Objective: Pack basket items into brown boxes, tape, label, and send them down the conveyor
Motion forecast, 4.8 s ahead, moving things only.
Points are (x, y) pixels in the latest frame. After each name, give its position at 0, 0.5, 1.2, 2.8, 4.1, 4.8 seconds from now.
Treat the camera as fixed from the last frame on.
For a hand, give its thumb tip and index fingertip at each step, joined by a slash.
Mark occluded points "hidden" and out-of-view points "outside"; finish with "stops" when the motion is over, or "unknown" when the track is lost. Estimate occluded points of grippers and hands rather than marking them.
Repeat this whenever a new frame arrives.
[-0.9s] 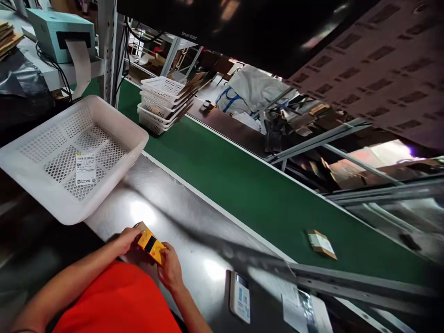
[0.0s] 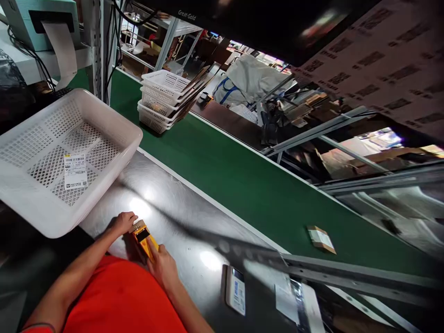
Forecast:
small brown cardboard box: (133, 240) (132, 241) (134, 242) (146, 198) (159, 231) (181, 249)
yellow tape dispenser: (146, 242) (144, 241) (149, 244) (234, 322) (257, 324) (257, 324)
white shipping label: (76, 171) (76, 171) (76, 171) (76, 171) (75, 152) (169, 275)
left hand: (136, 217)/(135, 224) (135, 220)/(134, 220) (145, 221)/(138, 221) (138, 209)/(136, 211) (76, 142)/(74, 128) (170, 243)/(163, 239)
right hand: (152, 260)/(147, 239) (150, 258)/(147, 237) (147, 258)/(146, 237) (202, 290)/(196, 268) (157, 242)/(165, 224) (173, 246)/(164, 243)

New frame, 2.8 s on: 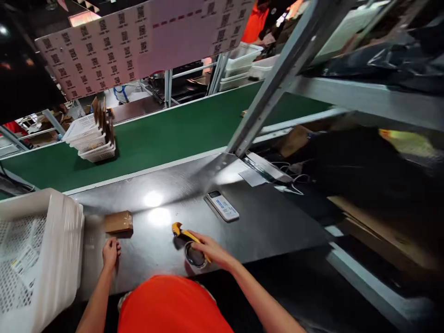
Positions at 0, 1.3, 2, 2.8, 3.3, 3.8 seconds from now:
small brown cardboard box: (119, 224) (142, 237) (131, 239) stops
yellow tape dispenser: (191, 246) (192, 233) stops
white shipping label: (26, 262) (15, 258) (130, 265) (132, 272) (139, 266) (140, 268)
left hand: (118, 239)/(121, 241) (8, 251)/(2, 242) (114, 245)/(120, 245) (125, 251)/(131, 257) (125, 244)/(132, 250) (132, 246)/(131, 253)
right hand: (192, 244)/(183, 233) (148, 247)/(139, 228) (123, 244)/(120, 247) (126, 253)/(123, 256) (130, 245)/(131, 251) (131, 259)/(132, 263)

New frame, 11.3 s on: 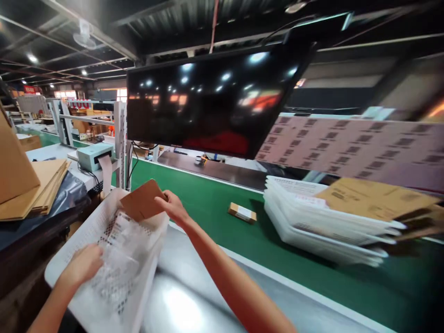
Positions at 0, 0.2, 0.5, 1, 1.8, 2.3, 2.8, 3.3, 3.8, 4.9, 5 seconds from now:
brown folding cardboard box: (143, 201) (182, 236) outside outside outside outside outside outside outside outside outside
left hand: (100, 260)/(103, 260) (136, 253)/(129, 233) (215, 330)/(211, 300) outside outside outside outside outside outside outside outside
right hand: (155, 200)/(160, 201) (212, 238)/(204, 228) unknown

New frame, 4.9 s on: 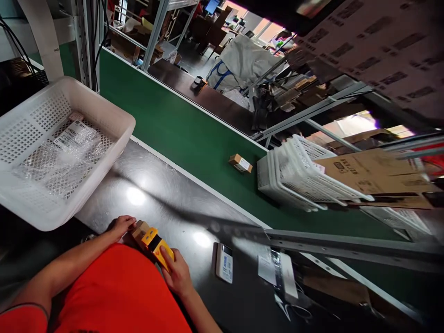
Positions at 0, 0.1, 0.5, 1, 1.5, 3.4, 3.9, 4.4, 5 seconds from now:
yellow tape dispenser: (157, 247) (157, 248) (157, 249) (156, 249) (161, 256) hidden hidden hidden hidden
brown folding cardboard box: (139, 234) (139, 235) (138, 236) (139, 240) (142, 238) (176, 246) hidden hidden (201, 279)
clear bubble wrap bag: (61, 155) (61, 155) (61, 155) (61, 155) (61, 155) (61, 155) (74, 152) (70, 162) (37, 123)
small pink product box: (76, 117) (76, 117) (76, 117) (76, 117) (76, 117) (76, 117) (76, 117) (75, 116) (109, 127)
left hand: (139, 218)/(135, 225) (138, 219)/(135, 226) (136, 224)/(137, 223) (134, 248)/(149, 225) (133, 245)/(149, 227) (159, 257)/(158, 237) (75, 163)/(78, 144) (69, 148)/(76, 130) (36, 117)/(24, 81)
right hand: (166, 265)/(160, 246) (166, 265)/(160, 247) (166, 264)/(159, 246) (164, 264)/(157, 246) (174, 278)/(163, 254) unknown

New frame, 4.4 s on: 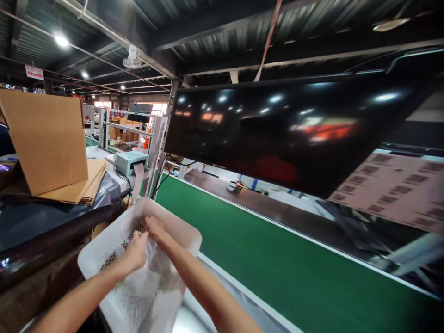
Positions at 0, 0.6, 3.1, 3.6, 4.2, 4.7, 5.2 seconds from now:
clear bubble wrap bag: (142, 273) (148, 239) outside outside outside outside outside
small pink product box: (146, 223) (183, 244) outside outside outside outside outside
left hand: (141, 254)/(147, 237) (158, 241)/(146, 212) outside outside outside outside outside
right hand: (140, 220)/(144, 227) (196, 250)/(186, 233) outside outside outside outside outside

